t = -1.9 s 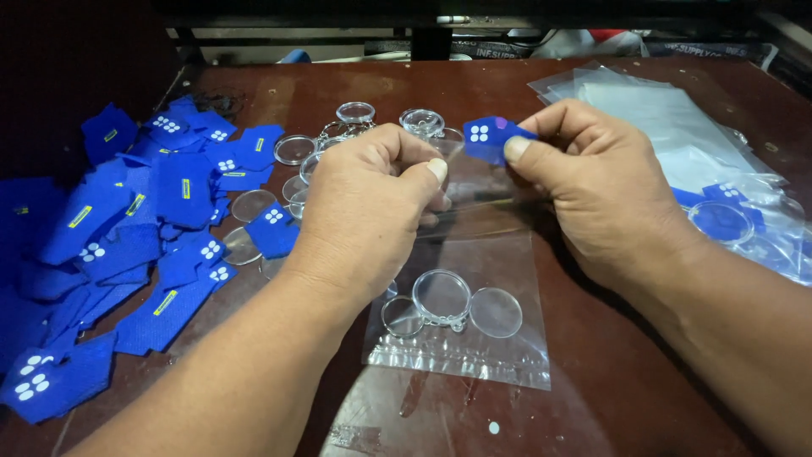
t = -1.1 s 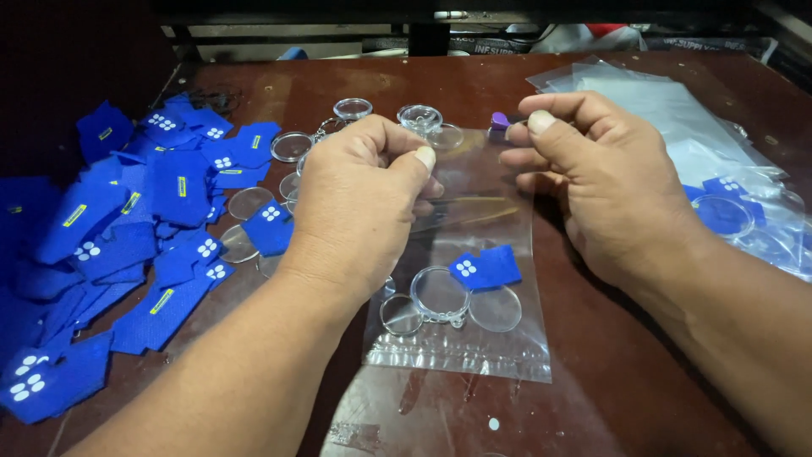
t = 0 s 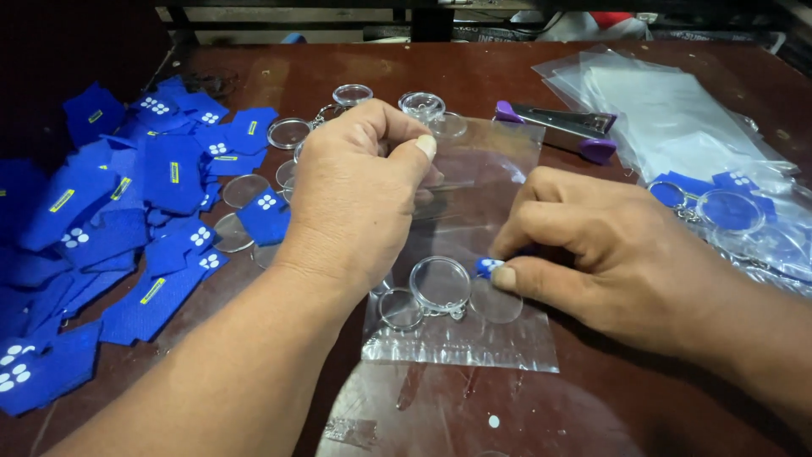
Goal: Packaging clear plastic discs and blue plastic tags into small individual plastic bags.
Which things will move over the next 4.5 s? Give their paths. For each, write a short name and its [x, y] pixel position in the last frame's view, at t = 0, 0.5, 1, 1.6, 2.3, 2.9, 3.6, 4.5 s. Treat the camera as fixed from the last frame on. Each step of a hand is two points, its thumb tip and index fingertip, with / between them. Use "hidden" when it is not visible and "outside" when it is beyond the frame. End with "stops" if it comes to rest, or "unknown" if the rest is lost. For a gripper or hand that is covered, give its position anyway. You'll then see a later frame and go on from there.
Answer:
blue tag with four white dots: [492, 269] [524, 210] [512, 208] [526, 185] [486, 91] [444, 138] [444, 138] hidden
left hand: [427, 145]/[431, 157] [426, 142]/[430, 154] [426, 144]/[430, 154] [426, 143]/[434, 154] [425, 128]/[427, 149] [422, 127]/[427, 147] [415, 125]/[416, 140] [410, 127]/[417, 137]
right hand: [496, 273]/[495, 265] [529, 205]/[534, 224] [529, 211]/[510, 202] [534, 198]/[527, 200] [504, 76]/[504, 85] [559, 36]/[501, 76] [457, 195]/[425, 163] [486, 179]/[472, 168]

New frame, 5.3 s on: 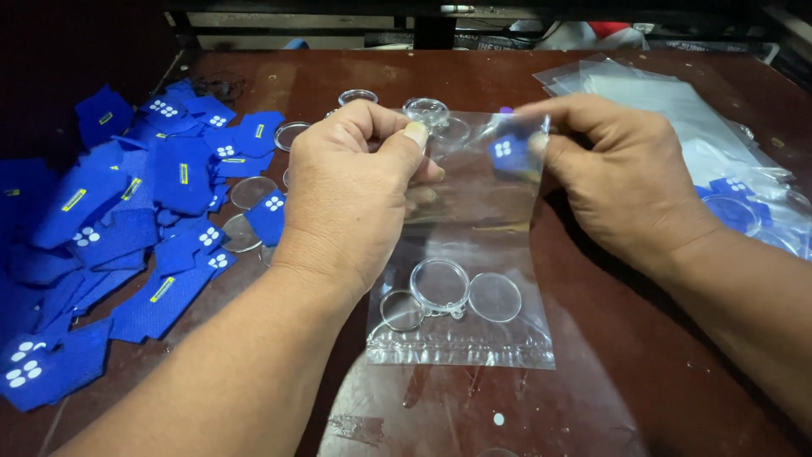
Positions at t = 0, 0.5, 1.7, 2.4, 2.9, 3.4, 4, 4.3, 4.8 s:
blue tag with four white dots: [513, 154] [548, 63] [495, 120] [505, 106] [528, 261] [514, 271] [539, 232] [545, 230] [583, 94]
left hand: [417, 132]/[426, 144] [419, 137]/[428, 147] [429, 124]/[437, 140] [432, 121]/[426, 167] [430, 122]/[427, 164] [425, 125]/[424, 157] [423, 126]/[425, 157] [424, 126]/[427, 157] [422, 136]/[426, 158]
right hand: [528, 138]/[505, 126] [566, 57]/[569, 65] [507, 115]/[513, 119] [516, 88]/[528, 105] [549, 94]/[526, 108] [528, 273]/[515, 265] [549, 238]/[548, 240] [546, 246]/[534, 221] [591, 121]/[599, 101]

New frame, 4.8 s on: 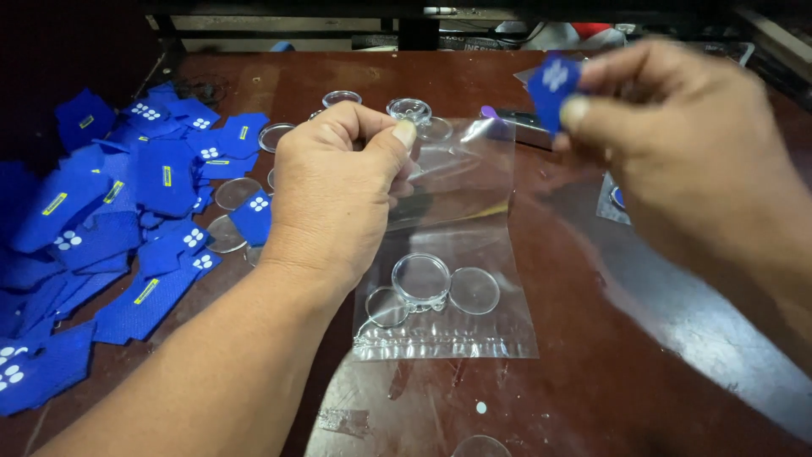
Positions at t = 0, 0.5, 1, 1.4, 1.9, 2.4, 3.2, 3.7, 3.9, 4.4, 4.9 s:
blue tag with four white dots: [556, 91] [474, 107] [459, 115] [472, 240] [472, 240] [477, 264] [546, 144] [514, 75] [483, 85] [455, 124] [444, 182]
right hand: [566, 117]/[572, 98] [475, 101]/[494, 109] [470, 110]/[477, 120] [479, 106]/[484, 99] [504, 259]/[488, 241] [481, 273]/[480, 267] [561, 107]/[534, 110] [518, 76]/[532, 61] [488, 83]/[504, 72] [471, 117]/[462, 105] [531, 61]/[482, 115]

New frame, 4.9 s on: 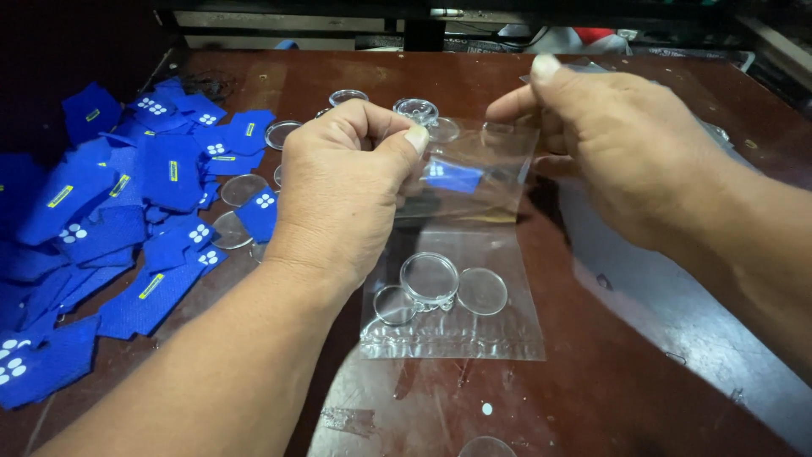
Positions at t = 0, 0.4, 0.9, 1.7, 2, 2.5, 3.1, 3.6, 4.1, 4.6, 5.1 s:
blue tag with four white dots: [452, 176] [452, 176] [452, 176] [480, 203] [485, 200] [490, 195] [502, 171] [507, 172] [496, 187] [521, 177] [513, 172]
left hand: [419, 138]/[419, 149] [419, 130]/[418, 142] [409, 122]/[404, 138] [411, 123]/[410, 141] [411, 124]/[407, 143] [411, 124]/[411, 149] [412, 122]/[410, 145] [412, 133]/[414, 150] [413, 131]/[409, 150] [415, 133]/[416, 151] [414, 132]/[418, 149]
right hand: [541, 63]/[491, 116] [505, 115]/[489, 132] [477, 217]/[477, 218] [485, 204]/[492, 204] [487, 201]/[494, 207] [485, 190]/[497, 195] [507, 178]/[508, 177] [521, 171]/[519, 173] [521, 182]/[515, 176] [532, 176]/[525, 170] [534, 169]/[528, 162]

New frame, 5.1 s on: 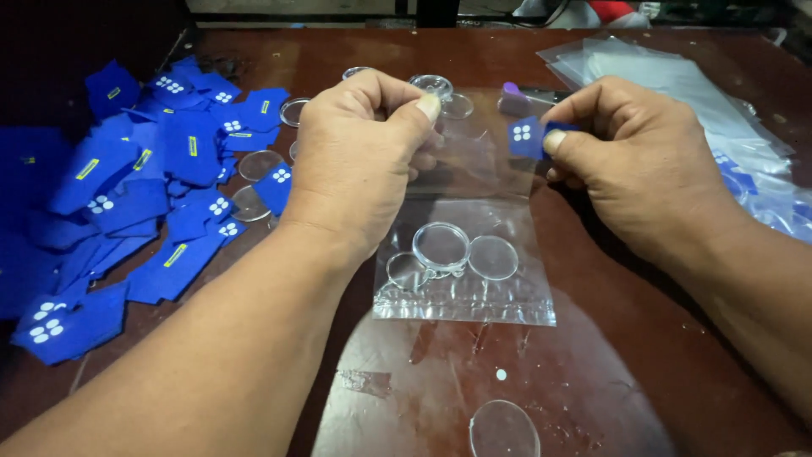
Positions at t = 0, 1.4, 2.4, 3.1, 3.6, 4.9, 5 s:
blue tag with four white dots: [530, 138] [501, 101] [492, 94] [482, 102] [483, 93] [501, 181] [501, 181]
left hand: [430, 103]/[434, 119] [447, 122]/[438, 139] [446, 124]/[440, 137] [444, 121]/[438, 136] [446, 118]/[445, 134] [439, 112]/[433, 125] [439, 112]/[432, 126]
right hand: [550, 142]/[545, 134] [517, 90]/[517, 94] [504, 80]/[507, 84] [499, 89]/[493, 89] [499, 87]/[494, 84] [502, 159]/[481, 142] [487, 167]/[474, 146]

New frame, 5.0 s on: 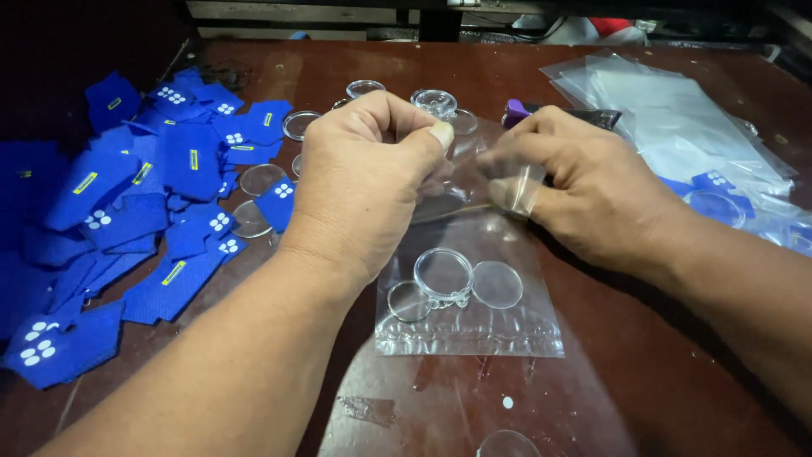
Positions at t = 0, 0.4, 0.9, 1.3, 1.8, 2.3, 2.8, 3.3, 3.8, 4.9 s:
blue tag with four white dots: [506, 199] [508, 198] [512, 196] [514, 195] [517, 203] [520, 213] [531, 198] [543, 182] [555, 167] [552, 164]
right hand: [491, 186]/[478, 163] [498, 189]/[510, 187] [496, 180]/[513, 182] [510, 184]/[503, 179] [528, 171]/[530, 185] [508, 189]/[501, 183] [513, 201]/[514, 198] [545, 155]/[563, 169] [551, 174]/[552, 123] [562, 155]/[562, 153]

